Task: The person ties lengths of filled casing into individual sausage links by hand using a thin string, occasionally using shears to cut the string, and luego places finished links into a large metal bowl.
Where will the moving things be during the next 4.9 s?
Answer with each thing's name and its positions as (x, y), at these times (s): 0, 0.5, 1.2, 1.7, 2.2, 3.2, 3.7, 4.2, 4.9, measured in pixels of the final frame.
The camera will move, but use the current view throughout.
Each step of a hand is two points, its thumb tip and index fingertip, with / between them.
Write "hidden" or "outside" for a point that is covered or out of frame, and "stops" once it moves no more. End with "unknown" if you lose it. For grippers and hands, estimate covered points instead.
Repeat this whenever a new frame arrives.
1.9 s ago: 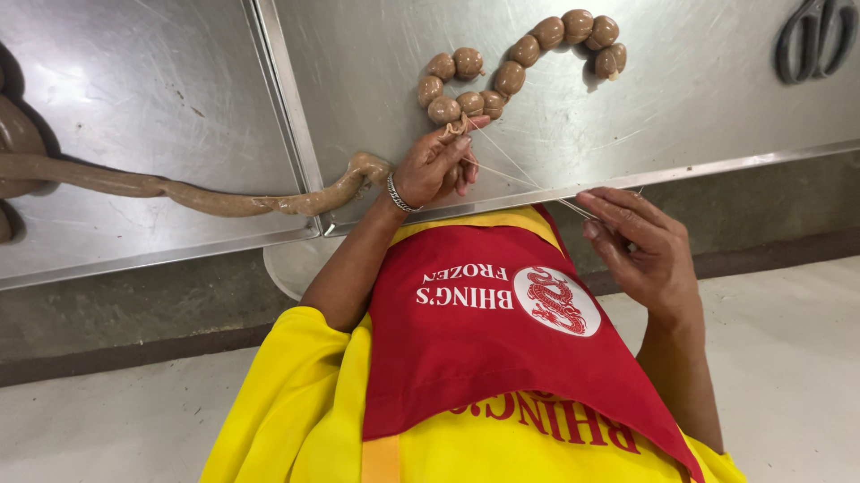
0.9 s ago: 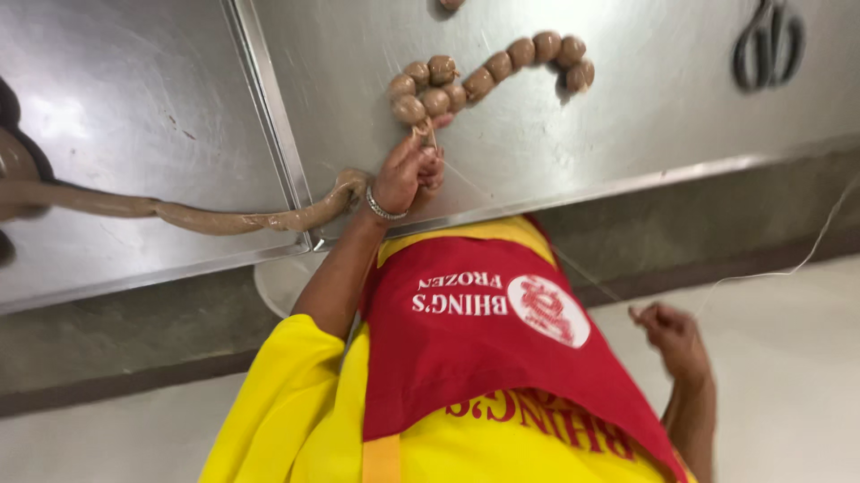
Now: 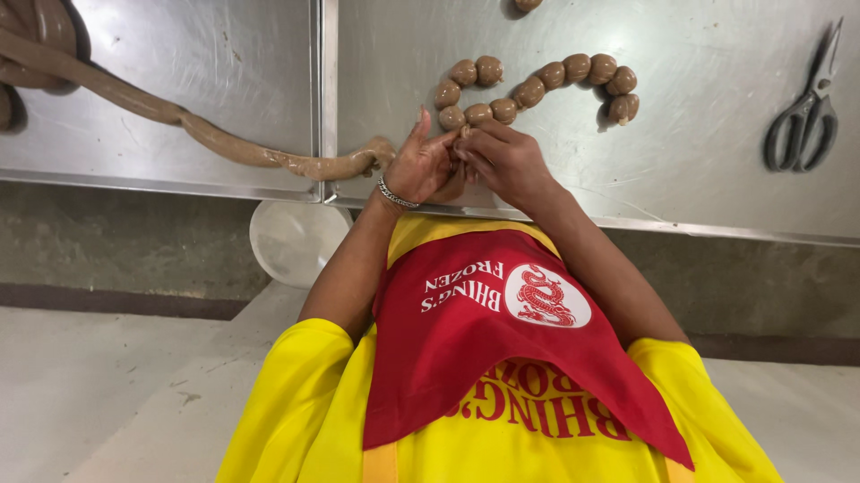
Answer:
black-handled shears: (813, 102) (813, 102) (798, 104) (534, 190) (489, 182) (716, 123) (773, 121) stops
chain of tied sausage links: (528, 93) (511, 98) (506, 96) (513, 95) (517, 102) (511, 113) (511, 113) (529, 105) (732, 98)
long filled sausage casing: (215, 138) (222, 141) (212, 134) (211, 137) (213, 133) (216, 135) (236, 128) (237, 126) (222, 125)
thin white string: (625, 201) (600, 305) (481, 194) (481, 188) (481, 190) (480, 193) (493, 194) (506, 195) (474, 201)
left hand: (423, 112)/(486, 138) (444, 144)/(454, 153) (437, 157)/(443, 162) (437, 154)/(446, 160) (434, 155)/(443, 159) (440, 163)/(452, 166) (461, 167)/(468, 167) (448, 161)/(460, 163) (437, 164)/(446, 169)
right hand: (462, 155)/(461, 145) (681, 345)/(678, 355) (769, 153)/(791, 139) (570, 228)/(534, 222) (516, 211)/(507, 211) (682, 152)/(695, 136) (484, 170)/(482, 158) (529, 136)/(525, 113) (817, 95)/(811, 87)

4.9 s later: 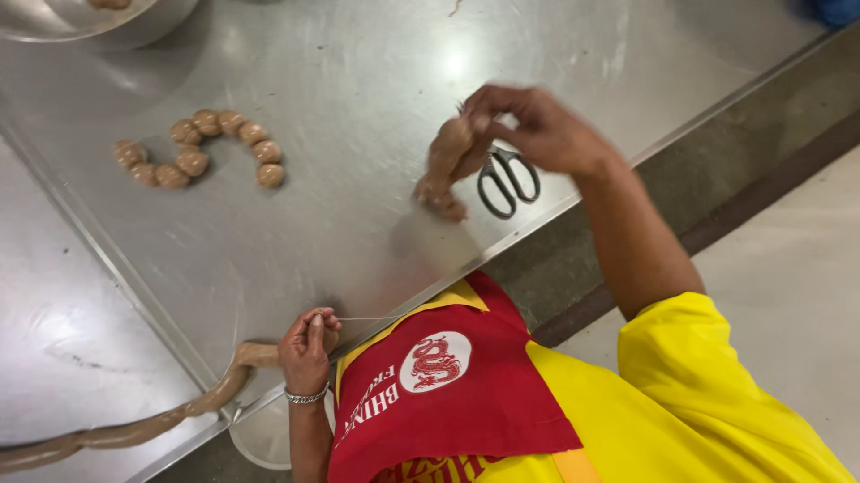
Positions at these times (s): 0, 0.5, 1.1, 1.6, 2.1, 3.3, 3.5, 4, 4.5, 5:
chain of tied sausage links: (450, 150) (648, 43) (674, 40) (674, 40) hidden hidden hidden hidden hidden hidden
long filled sausage casing: (121, 435) (121, 434) (120, 404) (128, 419) (154, 394) (165, 407) (161, 397) (167, 389) (182, 383) (168, 388)
thin white string: (370, 318) (367, 322) (397, 296) (412, 288) (420, 229) (393, 257) (397, 258) (428, 256) (384, 256) (411, 267)
left hand: (318, 316)/(330, 313) (315, 318)/(324, 313) (340, 309)/(350, 302) (348, 308)/(358, 301) (312, 281)/(322, 278) (379, 274)/(371, 245) (369, 272)/(369, 248) (339, 264)/(349, 263) (369, 264)/(369, 245) (338, 264)/(348, 265)
right hand: (477, 130)/(470, 128) (673, 31)/(666, 34) (438, 243)/(425, 238) (496, 138)/(500, 126) (506, 201)/(501, 202) (377, 263)/(380, 258) (379, 256)/(395, 256) (465, 251)/(475, 251) (373, 285)/(369, 278) (460, 297)/(465, 291)

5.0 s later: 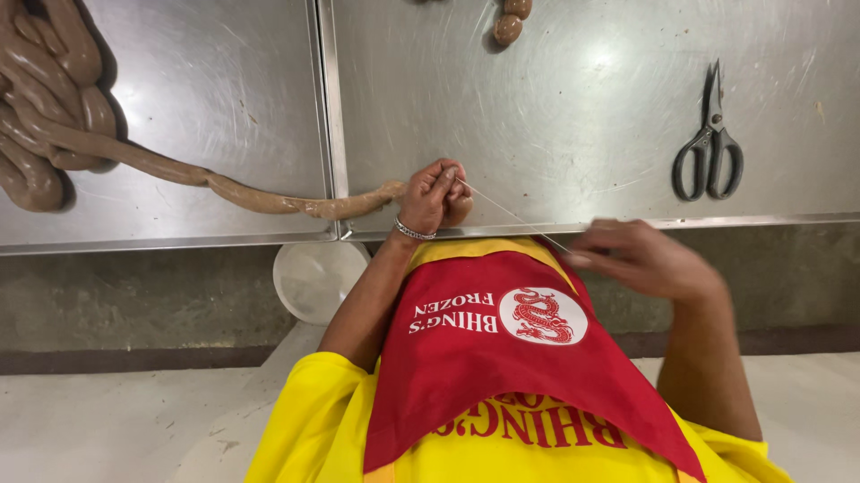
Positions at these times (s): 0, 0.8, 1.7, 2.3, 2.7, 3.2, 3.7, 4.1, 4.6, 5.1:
black-handled shears: (712, 131) (701, 131) (761, 117) stops
long filled sausage casing: (242, 196) (231, 209) (229, 207) (326, 151) (272, 136) (312, 185) (306, 186) (294, 187) (276, 187) (269, 198)
thin white string: (511, 213) (644, 153) stops
left hand: (454, 171)/(463, 177) (418, 227)/(410, 208) (286, 222)/(246, 201) (462, 227)/(442, 182) (365, 189)/(346, 151) (406, 236)/(379, 234) (397, 224)/(382, 220) (396, 222)/(374, 219) (375, 226)/(356, 222) (264, 205)/(243, 170)
right hand: (581, 265)/(577, 263) (654, 189)/(686, 160) (447, 229)/(444, 211) (638, 156)/(635, 119) (519, 182)/(508, 153) (408, 257)/(382, 193) (409, 205)/(407, 177) (430, 185)/(431, 166) (449, 172)/(466, 176) (385, 264)/(375, 208)

